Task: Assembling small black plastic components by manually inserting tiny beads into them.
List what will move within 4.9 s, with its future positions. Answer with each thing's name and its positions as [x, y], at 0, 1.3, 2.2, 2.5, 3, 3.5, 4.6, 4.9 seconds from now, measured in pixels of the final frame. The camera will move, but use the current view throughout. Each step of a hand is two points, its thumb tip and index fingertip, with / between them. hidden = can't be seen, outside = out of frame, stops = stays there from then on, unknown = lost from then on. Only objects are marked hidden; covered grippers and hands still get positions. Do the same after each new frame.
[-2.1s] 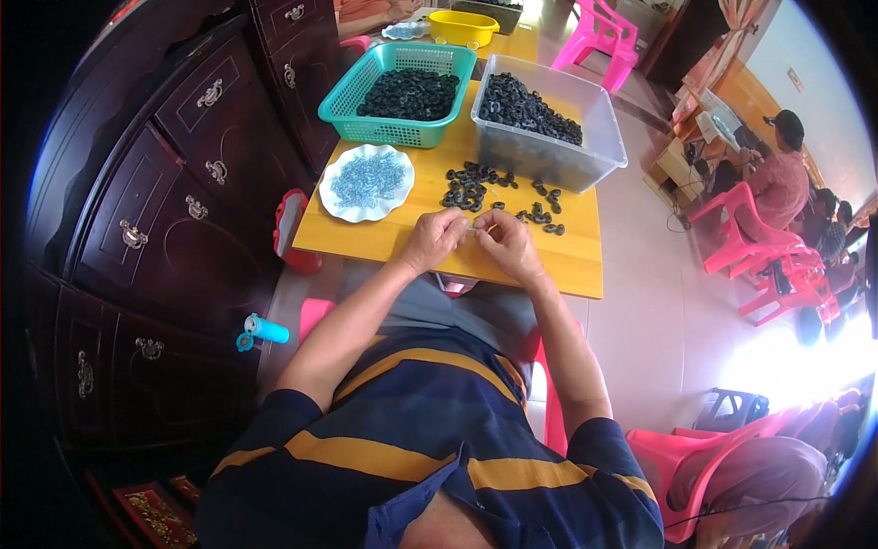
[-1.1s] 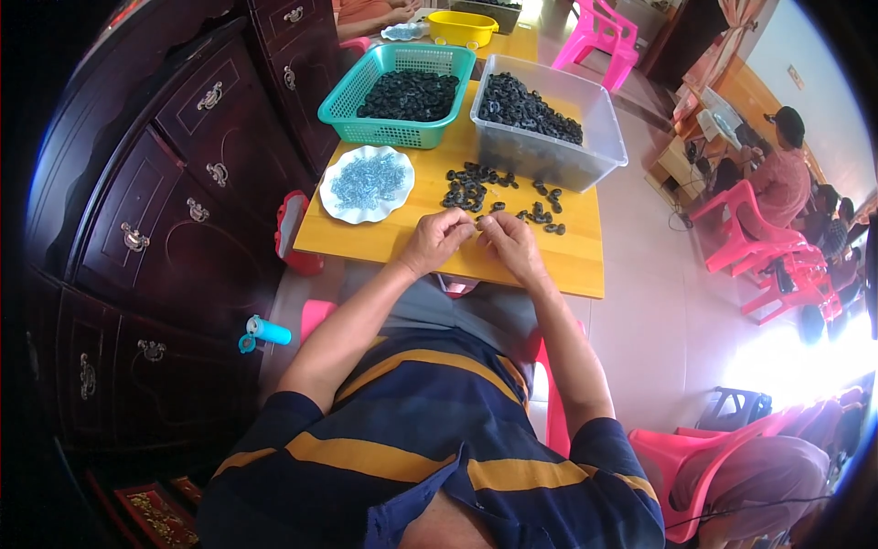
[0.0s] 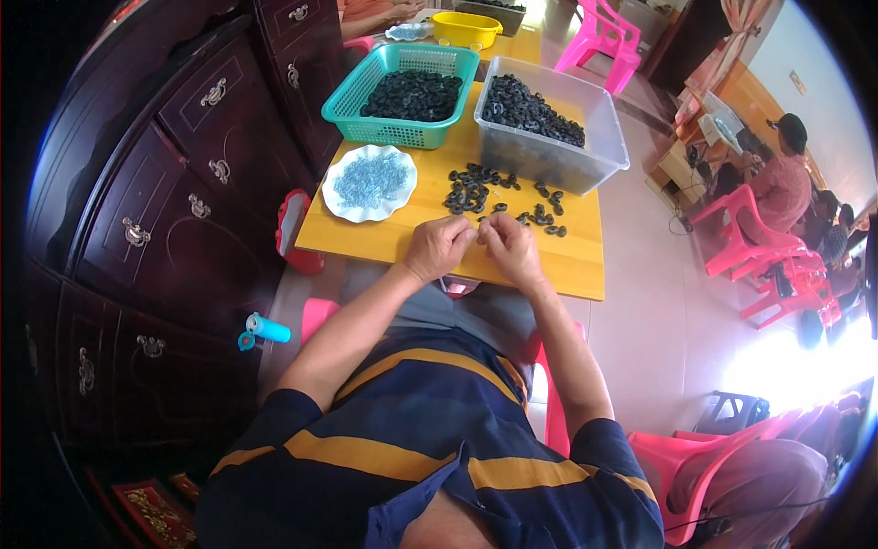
black oval plastic shell: hidden hidden hidden hidden hidden [551, 203] [495, 248] [491, 251]
left hand: [474, 231]/[467, 232] [471, 233]/[469, 229] [471, 235]/[468, 231] [471, 235]/[468, 231] [471, 236]/[468, 232] [472, 233]/[470, 232] [484, 253]/[482, 251] [483, 256]/[481, 255]
right hand: [484, 227]/[485, 232] [516, 221]/[516, 219] [527, 220]/[526, 213] [525, 220]/[527, 215] [526, 218]/[526, 214] [557, 203]/[550, 201] [502, 250]/[493, 242] [498, 253]/[490, 245]

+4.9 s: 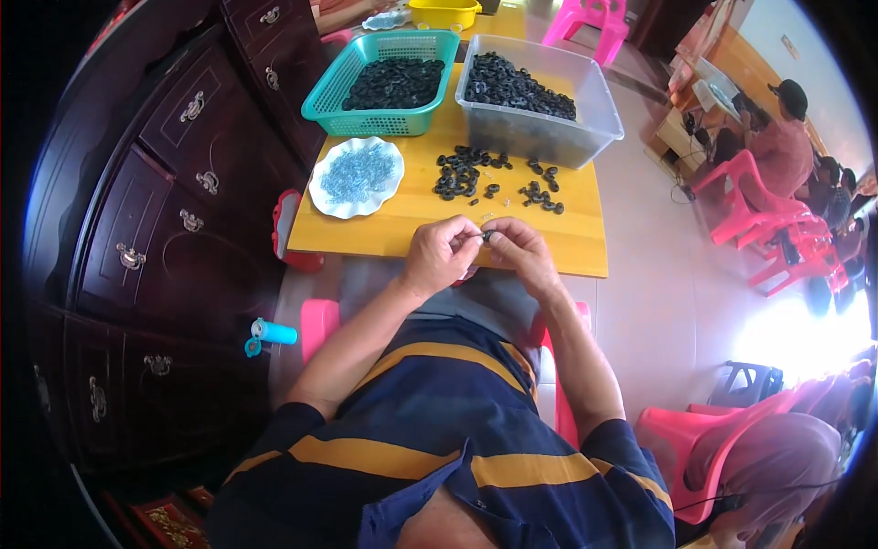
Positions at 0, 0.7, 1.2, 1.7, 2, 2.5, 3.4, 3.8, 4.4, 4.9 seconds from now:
small black plastic insert: [473, 202] [473, 202] [473, 202] [473, 202] [473, 202] [474, 202] [478, 217] [484, 224] hidden hidden
left hand: [478, 241]/[476, 240] [473, 239]/[471, 237] [472, 232]/[472, 227] [475, 233]/[479, 227] [476, 235]/[481, 230] [470, 211]/[470, 198] [474, 219]/[474, 216] [480, 224]/[483, 222] [477, 233]/[476, 232] [476, 240]/[478, 238]

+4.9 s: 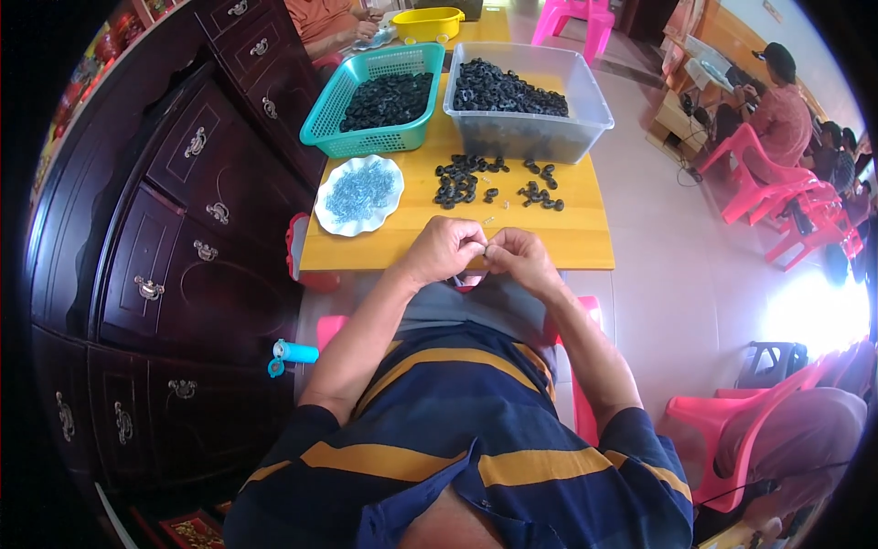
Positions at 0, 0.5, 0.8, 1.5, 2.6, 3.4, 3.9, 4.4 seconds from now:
black oval plastic shell: [486, 250] [499, 226] [491, 231] [490, 234] hidden hidden hidden hidden
black oval plastic shell: [490, 195] [490, 195] [490, 195] [490, 195] [490, 195] [493, 194] [485, 205] [507, 219]
left hand: [479, 246]/[481, 244] [493, 239]/[492, 212] [493, 242]/[493, 216] [492, 240]/[493, 222] [416, 162]/[412, 142] [495, 202]/[491, 188] [484, 210]/[483, 206] [502, 225]/[504, 214]
right hand: [488, 248]/[488, 251] [506, 225]/[499, 230] [500, 230]/[492, 235] [502, 227]/[494, 236] [492, 239]/[486, 239] [493, 237]/[487, 237] [493, 236]/[487, 236] [516, 217]/[507, 221]

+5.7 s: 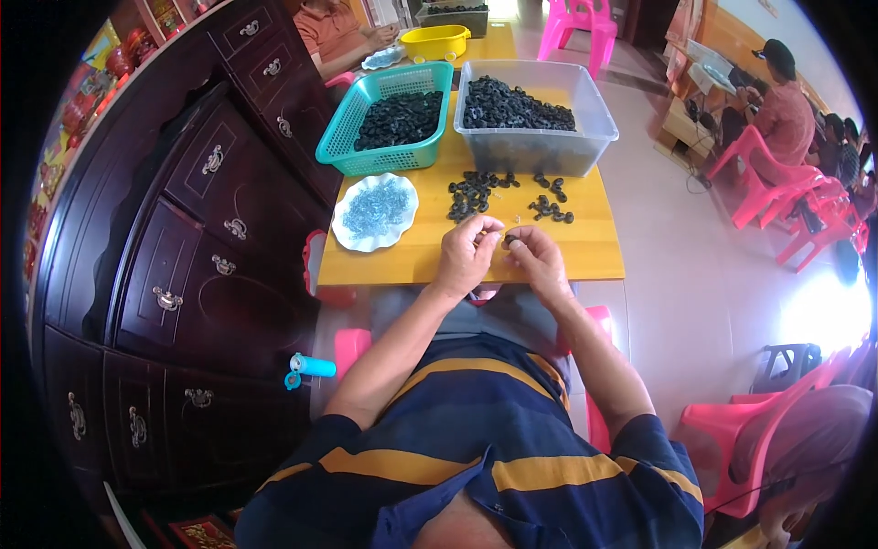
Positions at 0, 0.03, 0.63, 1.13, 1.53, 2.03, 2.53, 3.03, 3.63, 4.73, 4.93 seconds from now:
black oval plastic shell: [510, 239] [509, 240] [510, 239] [515, 235] [519, 237] [514, 239] [508, 241] [507, 243] [506, 244] [493, 263] [492, 266]
small black plastic insert: hidden hidden hidden [482, 223] [485, 230] [507, 235] [503, 238] hidden hidden hidden hidden
left hand: [496, 235]/[498, 228] [495, 235]/[498, 228] [491, 235]/[497, 220] [483, 228]/[482, 220] [485, 225]/[485, 225] [502, 232]/[504, 233] [495, 231]/[500, 237] [499, 232]/[498, 235] [499, 238]/[499, 245] [484, 266]/[483, 264] [486, 268]/[484, 271]
right hand: [513, 242]/[510, 236] [512, 242]/[508, 237] [514, 240]/[514, 234] [524, 233]/[518, 231] [531, 229]/[518, 235] [524, 231]/[514, 241] [517, 235]/[510, 241] [515, 236]/[509, 244] [515, 237]/[511, 245] [498, 259]/[503, 262] [496, 261]/[502, 265]

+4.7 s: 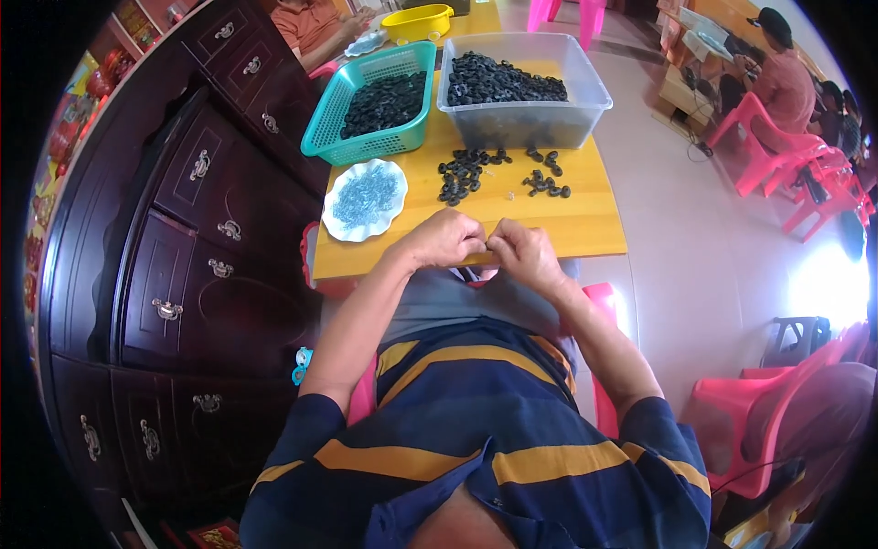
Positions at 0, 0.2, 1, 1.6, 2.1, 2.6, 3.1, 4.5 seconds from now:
left hand: [479, 248]/[479, 246] [482, 250]/[479, 253] [480, 257]/[473, 262] [492, 234]/[490, 239] [496, 247]/[506, 234] [496, 247]/[497, 228] [502, 252]/[501, 223] [491, 247]/[491, 227]
right hand: [493, 239]/[498, 242] [491, 241]/[498, 246] [486, 246]/[490, 256] [506, 218]/[500, 230] [500, 228]/[488, 211] [503, 222]/[495, 236] [503, 227]/[484, 234] [498, 236]/[490, 238]

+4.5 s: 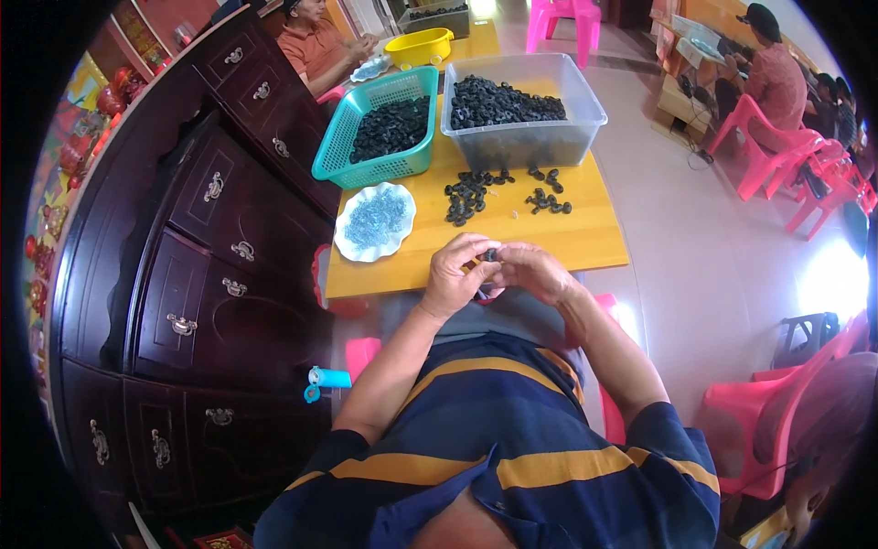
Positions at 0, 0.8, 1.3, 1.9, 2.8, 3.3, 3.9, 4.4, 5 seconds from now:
black oval plastic shell: hidden hidden hidden hidden hidden hidden [558, 192] [535, 220] [523, 227]
left hand: [497, 264]/[496, 245] [492, 276]/[492, 263] [438, 221]/[437, 212] [470, 244]/[472, 240] [472, 245]/[473, 242] [502, 225]/[501, 213] [515, 219]/[515, 217] stops
right hand: [503, 254]/[495, 256] [490, 264]/[492, 278] [487, 269]/[488, 279] [508, 248]/[506, 256] [552, 210]/[552, 203] [555, 210]/[558, 201] [560, 189]/[560, 195] [540, 216]/[531, 216] [532, 222]/[526, 224]

